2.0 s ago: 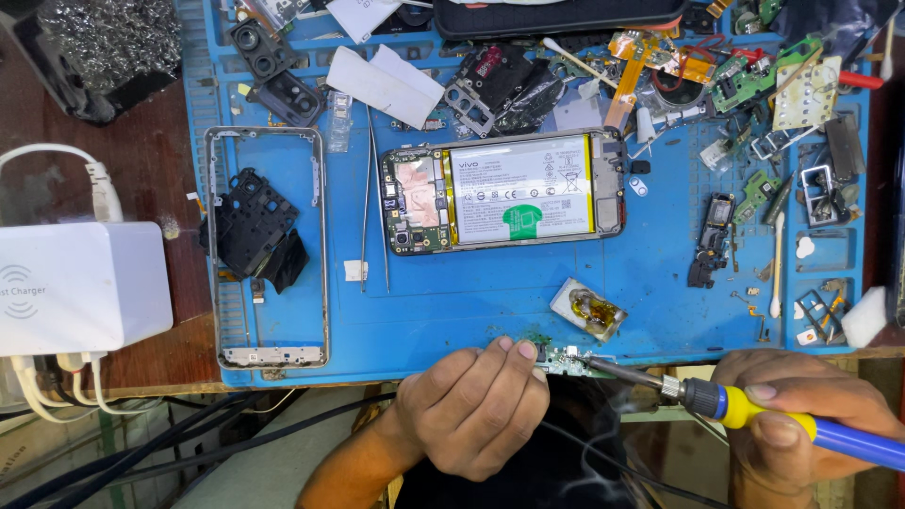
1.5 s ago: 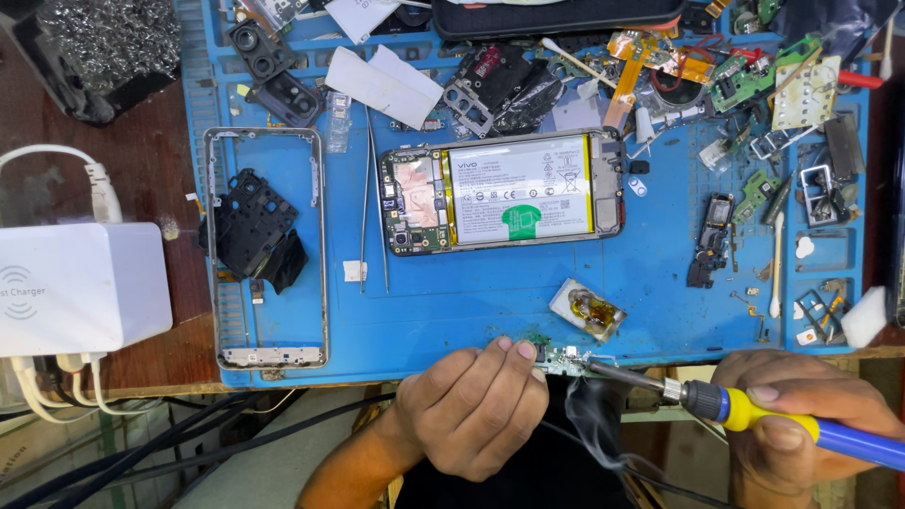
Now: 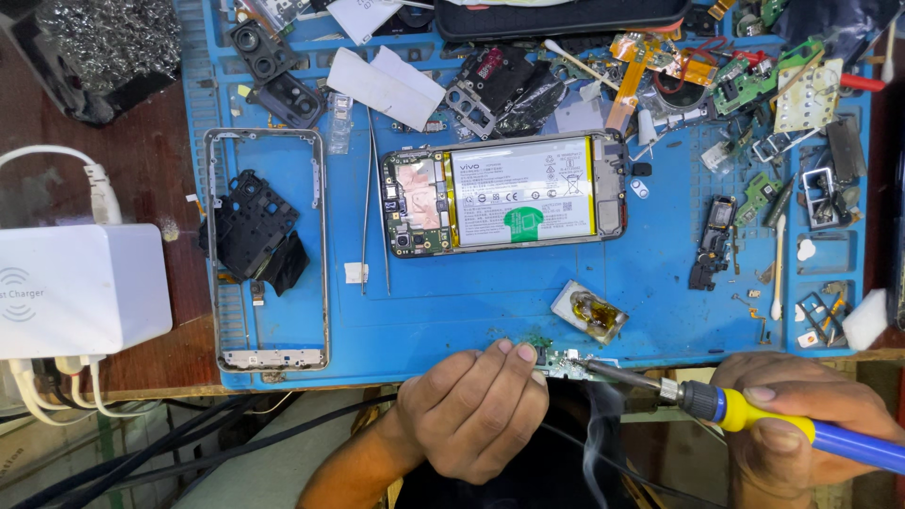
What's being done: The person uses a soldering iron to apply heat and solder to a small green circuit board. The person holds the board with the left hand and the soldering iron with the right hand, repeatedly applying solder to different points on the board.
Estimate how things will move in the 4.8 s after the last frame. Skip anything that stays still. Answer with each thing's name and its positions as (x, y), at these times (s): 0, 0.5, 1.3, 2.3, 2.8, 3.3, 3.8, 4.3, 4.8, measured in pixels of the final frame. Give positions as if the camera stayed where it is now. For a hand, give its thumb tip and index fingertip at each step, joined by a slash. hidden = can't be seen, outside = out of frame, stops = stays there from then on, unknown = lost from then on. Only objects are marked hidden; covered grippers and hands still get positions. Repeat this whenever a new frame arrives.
blue and yellow soldering iron: (735, 410) (740, 413) (741, 415) (733, 406) (746, 406) (802, 371) (731, 355) (677, 324) (713, 298)
small green circuit board: (556, 365) (557, 367) (556, 368) (556, 368) (553, 365) (569, 392) (550, 370) (536, 362) (554, 362)
small silver tray of amber flux: (590, 312) (590, 312) (590, 312) (590, 312) (590, 312) (590, 312) (590, 312) (579, 320) (599, 348)
left hand: (520, 371)/(532, 373) (521, 378)/(532, 376) (521, 374)/(531, 376) (520, 373)/(531, 375) (527, 379)/(530, 373) (512, 387)/(535, 360) (489, 358)/(527, 341) (599, 383)/(516, 388) (539, 382)/(516, 367)
right hand: (782, 424)/(767, 390) (777, 420)/(773, 397) (784, 424)/(769, 394) (771, 414)/(769, 383) (790, 414)/(781, 385) (807, 400)/(839, 373) (706, 362)/(773, 366) (618, 349)/(670, 346) (644, 333)/(697, 315)

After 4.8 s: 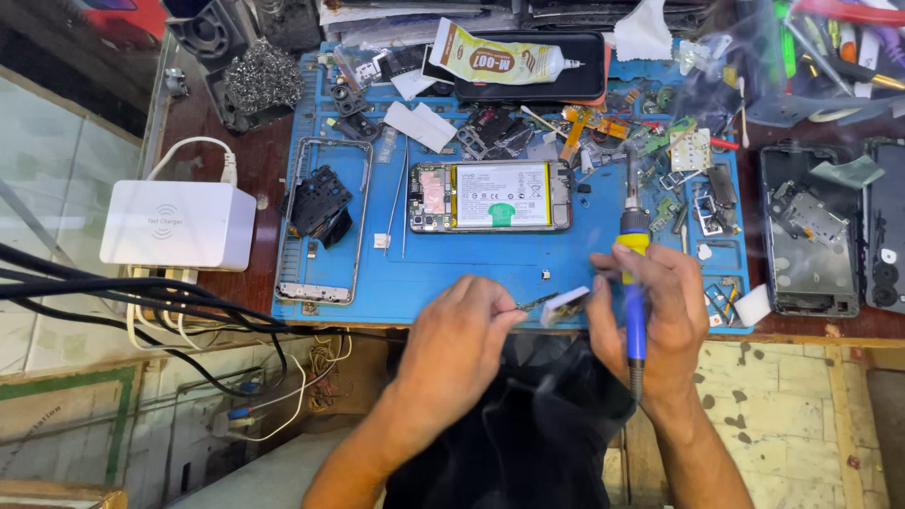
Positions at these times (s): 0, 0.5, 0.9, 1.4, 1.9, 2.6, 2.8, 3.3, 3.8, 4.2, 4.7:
blue and yellow soldering iron: (633, 246) (615, 260) (711, 265) (644, 359) (618, 354) stops
small green circuit board: (530, 303) (511, 288) (503, 289) (494, 269) stops
small silver tray of amber flux: (566, 304) (554, 310) (604, 254) stops
left hand: (519, 317)/(502, 307) (484, 276)/(490, 269) (465, 278)/(489, 265) (474, 265)/(481, 229) (472, 275)/(482, 236) (473, 275)/(479, 243) stops
right hand: (594, 283)/(620, 250) (581, 287)/(602, 260) (663, 284)/(698, 272) (641, 370)/(656, 346) (613, 370)/(626, 340) stops

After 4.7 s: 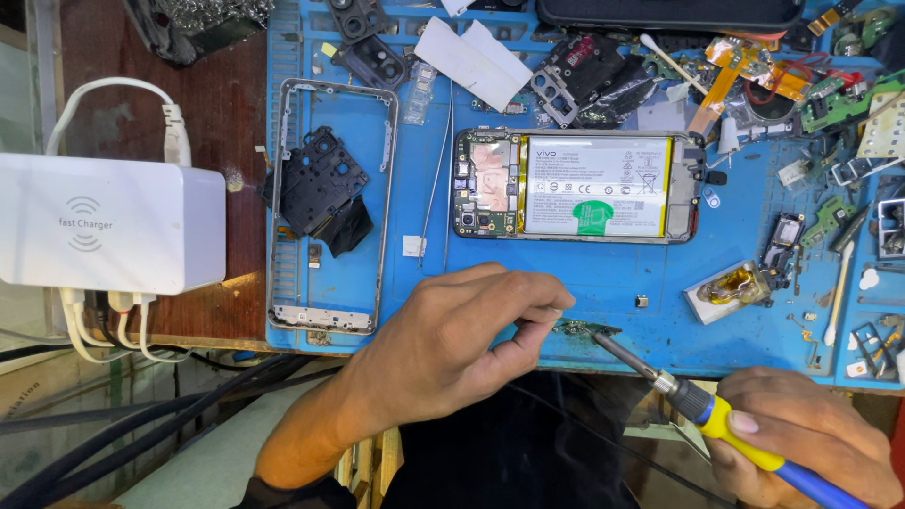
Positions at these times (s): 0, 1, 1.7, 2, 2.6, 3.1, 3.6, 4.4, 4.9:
blue and yellow soldering iron: (721, 420) (713, 420) (714, 419) (717, 422) (725, 422) (716, 421) (835, 428) (753, 305) outside
small green circuit board: (581, 328) (582, 330) (582, 330) (582, 330) (582, 330) (581, 330) (584, 336) (624, 355) (658, 361)
small silver tray of amber flux: (727, 291) (727, 291) (727, 291) (727, 291) (727, 291) (727, 291) (727, 291) (665, 320) (669, 321)
left hand: (545, 334)/(558, 298) (544, 337)/(560, 302) (547, 337)/(560, 301) (545, 336)/(558, 300) (546, 336)/(558, 299) (546, 336)/(558, 300) (544, 336)/(555, 302) (594, 343)/(598, 319) (622, 347)/(612, 322)
right hand: (707, 436)/(738, 411) (701, 436)/(731, 412) (702, 435)/(734, 411) (705, 437)/(736, 414) (712, 436)/(744, 414) (710, 435)/(740, 412) (808, 417)/(757, 383) (669, 351)/(746, 314) (878, 474)/(889, 447)

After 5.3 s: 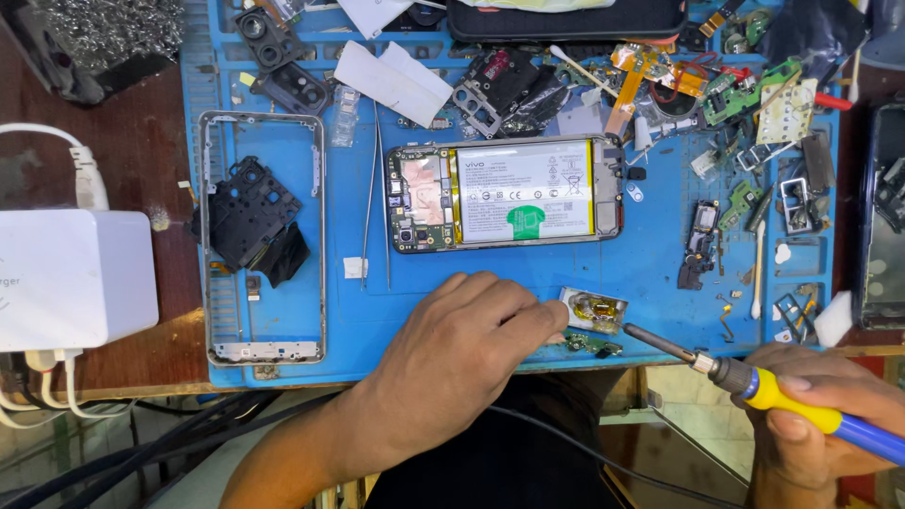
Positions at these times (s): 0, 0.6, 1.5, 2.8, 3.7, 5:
blue and yellow soldering iron: (766, 390) (745, 383) (750, 383) (730, 434) stops
small green circuit board: (584, 344) (578, 347) (571, 337) (566, 333) stops
left hand: (530, 339)/(559, 314) (549, 341)/(540, 301) (542, 344)/(536, 296) (542, 343)/(530, 295) stops
right hand: (787, 415)/(808, 380) (755, 400)/(776, 377) (767, 407)/(787, 379) (728, 448)/(754, 419) (727, 460)/(749, 426) (725, 458)/(743, 422)

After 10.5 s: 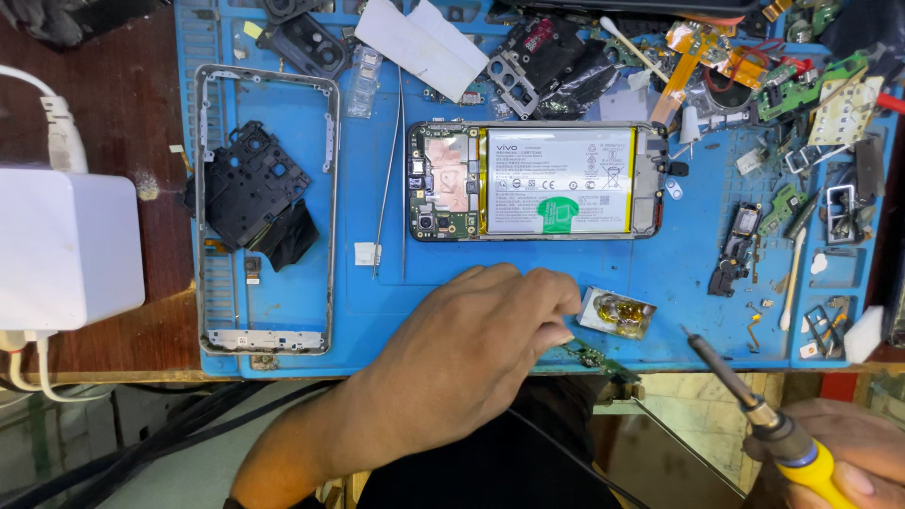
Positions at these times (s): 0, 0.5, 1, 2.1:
blue and yellow soldering iron: (807, 467) (777, 359) (722, 323) (728, 352)
small green circuit board: (594, 359) (562, 350) (555, 320) (566, 361)
small silver tray of amber flux: (615, 312) (615, 312) (621, 315) (634, 323)
left hand: (563, 338)/(562, 310) (547, 318)/(558, 306) (597, 381)/(534, 336) (535, 378)/(544, 339)
right hand: (826, 467)/(781, 442) (655, 378)/(755, 367) (625, 345)/(697, 340) (635, 350)/(696, 358)

